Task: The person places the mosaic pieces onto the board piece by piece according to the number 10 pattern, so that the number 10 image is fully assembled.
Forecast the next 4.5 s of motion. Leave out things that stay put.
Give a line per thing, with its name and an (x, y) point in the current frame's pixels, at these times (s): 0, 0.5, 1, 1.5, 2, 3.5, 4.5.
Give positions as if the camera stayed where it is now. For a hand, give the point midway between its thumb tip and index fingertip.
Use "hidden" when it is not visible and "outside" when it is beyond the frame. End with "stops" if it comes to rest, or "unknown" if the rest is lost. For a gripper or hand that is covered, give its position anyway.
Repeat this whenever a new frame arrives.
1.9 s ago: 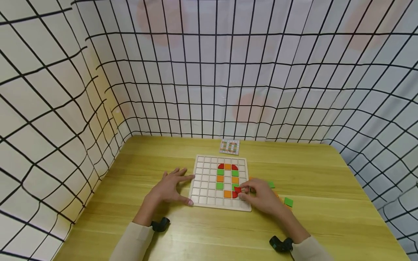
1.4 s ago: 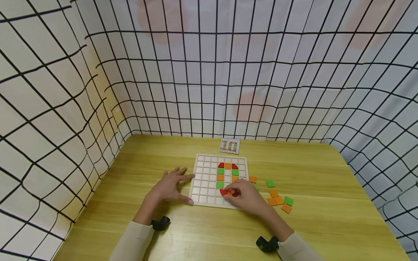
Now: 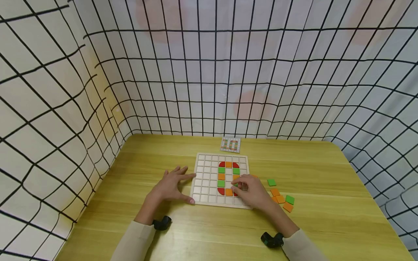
orange square tile: (275, 192) (275, 192) (275, 192) (275, 192) (281, 184) (261, 174) (210, 165)
right hand: (234, 187) (266, 182) (285, 187) (280, 189) (284, 183) (262, 175) (213, 166)

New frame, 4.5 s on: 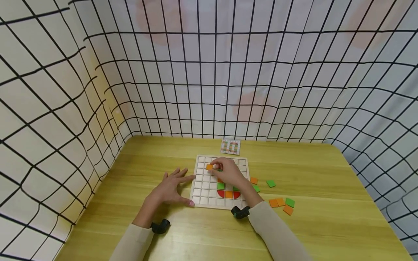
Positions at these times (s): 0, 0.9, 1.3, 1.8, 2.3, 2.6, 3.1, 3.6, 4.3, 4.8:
orange square tile: (210, 167) (200, 164) stops
green square tile: (271, 183) (271, 183) (271, 183) (271, 183) (271, 183) (271, 183) (272, 183) (271, 184) (266, 179) (251, 172)
right hand: (213, 168) (204, 164) (206, 163) (227, 168) (257, 175) (267, 179) (273, 182) (274, 183) (269, 179) (253, 173)

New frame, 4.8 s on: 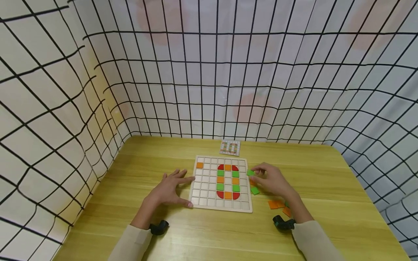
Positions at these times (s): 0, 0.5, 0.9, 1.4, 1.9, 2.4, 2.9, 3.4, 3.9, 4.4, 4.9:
green square tile: (251, 173) (229, 166) (216, 164) (208, 164) stops
right hand: (252, 174) (233, 167) (219, 165) (211, 165) (209, 165) (210, 165) (226, 168) (252, 173) (261, 179) (264, 182) (263, 183)

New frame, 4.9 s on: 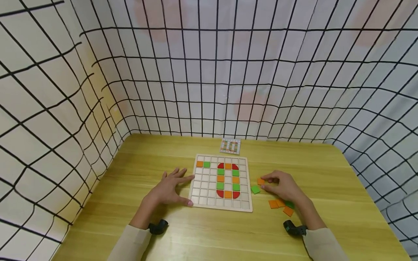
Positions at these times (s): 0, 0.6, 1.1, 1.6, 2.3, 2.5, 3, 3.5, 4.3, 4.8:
orange square tile: (261, 181) (261, 179) (255, 172) (236, 169) (212, 170) (208, 171) stops
right hand: (264, 182) (264, 180) (256, 172) (239, 171) (214, 170) (211, 172) (209, 171) (211, 171) (250, 177) (271, 189)

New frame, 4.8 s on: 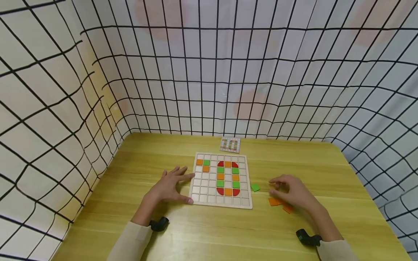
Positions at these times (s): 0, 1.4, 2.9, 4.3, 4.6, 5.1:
orange square tile: (274, 202) (272, 195) (265, 188) (209, 173) (206, 174) (205, 175)
right hand: (270, 187) (273, 195) (265, 188) (211, 174) (208, 174) (208, 175)

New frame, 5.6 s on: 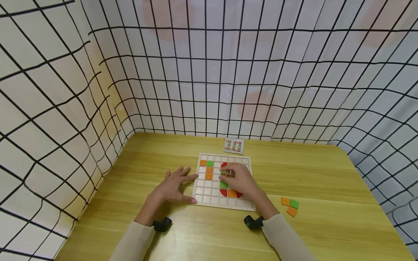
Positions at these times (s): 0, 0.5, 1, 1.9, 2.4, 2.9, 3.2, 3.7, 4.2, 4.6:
green square tile: (259, 189) (259, 189) (259, 189) (261, 191) (260, 189) (247, 181) (230, 180) (214, 180) (209, 183) (208, 183)
right hand: (222, 175) (245, 178) (257, 183) (263, 191) (262, 190) (248, 183) (233, 182) (217, 182) (212, 183) (211, 183)

